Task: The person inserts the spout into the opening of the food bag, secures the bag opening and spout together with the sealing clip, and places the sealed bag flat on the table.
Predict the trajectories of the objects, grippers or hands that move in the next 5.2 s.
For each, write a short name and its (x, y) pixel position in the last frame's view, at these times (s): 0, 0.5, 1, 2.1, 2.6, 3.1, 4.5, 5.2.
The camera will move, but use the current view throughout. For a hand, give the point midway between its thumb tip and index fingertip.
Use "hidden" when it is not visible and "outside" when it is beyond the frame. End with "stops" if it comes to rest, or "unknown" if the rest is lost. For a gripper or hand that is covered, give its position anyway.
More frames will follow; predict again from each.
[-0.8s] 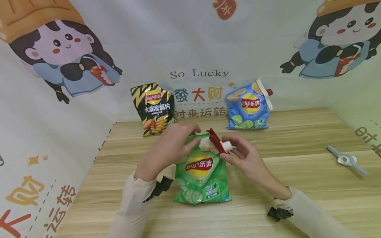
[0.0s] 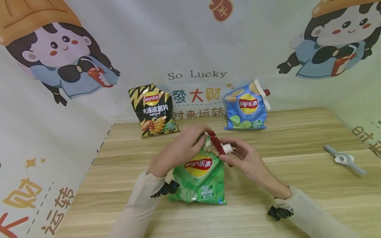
green chip bag: (199, 171) (202, 169) (201, 167) (202, 169) (202, 171) (204, 170) (203, 169) (205, 164)
white spout: (227, 149) (228, 147) (227, 147) (229, 149) (229, 150) (230, 146) (230, 148) (230, 141)
left hand: (204, 134) (211, 139) (210, 139) (211, 143) (211, 143) (212, 140) (189, 135) (187, 159)

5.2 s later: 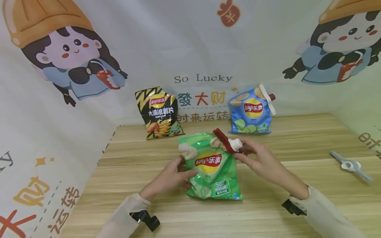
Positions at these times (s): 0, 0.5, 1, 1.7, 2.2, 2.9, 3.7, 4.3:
green chip bag: (210, 167) (211, 151) (211, 131) (208, 116) (211, 112) (206, 114) (199, 113) (199, 113)
red sealing clip: (225, 141) (227, 130) (224, 113) (222, 102) (226, 100) (223, 100) stops
white spout: (236, 143) (233, 128) (230, 111) (227, 101) (230, 98) (227, 98) stops
left hand: (192, 161) (191, 149) (192, 132) (190, 119) (195, 118) (190, 121) (162, 127) (147, 131)
right hand: (225, 148) (229, 144) (218, 139) (217, 127) (217, 124) (219, 121) (188, 129) (176, 131)

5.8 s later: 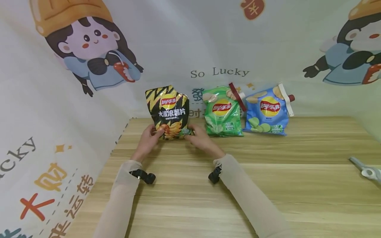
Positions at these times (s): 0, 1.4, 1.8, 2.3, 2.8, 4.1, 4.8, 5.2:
black and yellow chip bag: (169, 113) (221, 132) (235, 153) (239, 165) (241, 165) (244, 166) stops
gray sealing clip: (369, 172) (369, 172) (369, 172) (369, 172) (369, 172) (359, 168) (292, 161) (263, 159)
white spout: (368, 173) (368, 173) (368, 173) (368, 173) (368, 173) hidden (298, 165) (267, 166)
left hand: (160, 127) (204, 151) (215, 169) (217, 179) (218, 175) (231, 173) (246, 158) (243, 151)
right hand: (182, 130) (235, 152) (248, 170) (251, 178) (278, 165) (336, 165) (276, 160) (252, 156)

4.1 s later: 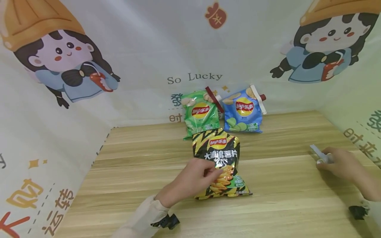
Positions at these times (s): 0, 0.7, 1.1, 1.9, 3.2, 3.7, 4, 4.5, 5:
gray sealing clip: (324, 157) (262, 155) (233, 155) (219, 149) (220, 151) (217, 144) (214, 142) (212, 143) (209, 143)
white spout: hidden (267, 158) (236, 161) (224, 145) (228, 157) (225, 144) (222, 147) (219, 142) (217, 140)
left hand: (209, 172) (221, 156) (217, 150) (202, 151) (210, 151) (206, 144) (204, 143) (203, 143) (200, 144)
right hand: (306, 156) (249, 155) (226, 153) (215, 147) (221, 149) (216, 141) (212, 143) (213, 144) (216, 141)

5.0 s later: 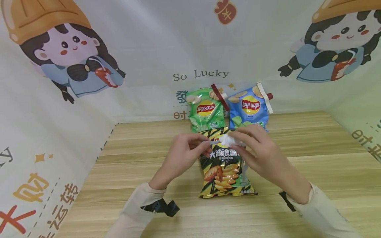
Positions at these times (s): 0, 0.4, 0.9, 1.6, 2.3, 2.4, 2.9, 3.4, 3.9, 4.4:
black and yellow chip bag: (224, 163) (224, 163) (224, 163) (224, 163) (224, 163) (224, 163) (224, 163) (223, 162) (222, 157) (222, 154)
gray sealing clip: (215, 142) (253, 181) (237, 205) (247, 198) stops
white spout: (227, 140) (248, 124) (246, 125) (247, 127) (252, 126) stops
left hand: (206, 143) (214, 165) (207, 186) (210, 207) (213, 162) (214, 153) (216, 126) (211, 127) (211, 123) (212, 121)
right hand: (223, 140) (241, 125) (239, 125) (241, 127) (244, 126) stops

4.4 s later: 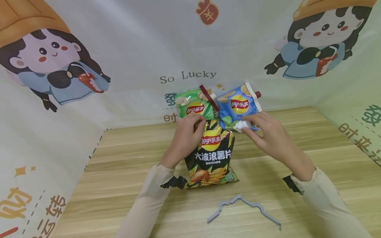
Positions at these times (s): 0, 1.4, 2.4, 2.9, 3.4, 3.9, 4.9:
black and yellow chip bag: (210, 155) (211, 163) (213, 165) (213, 165) (213, 164) (207, 163) (204, 163)
gray sealing clip: (239, 197) (239, 197) (239, 197) (239, 197) (239, 197) (239, 197) (238, 183)
white spout: (241, 126) (232, 140) (233, 141) (232, 141) (231, 140) (223, 138) (218, 140)
left hand: (201, 122) (218, 144) (224, 146) (224, 147) (223, 144) (214, 144) (210, 144)
right hand: (235, 125) (226, 138) (224, 142) (224, 140) (228, 135) (230, 161) (237, 183)

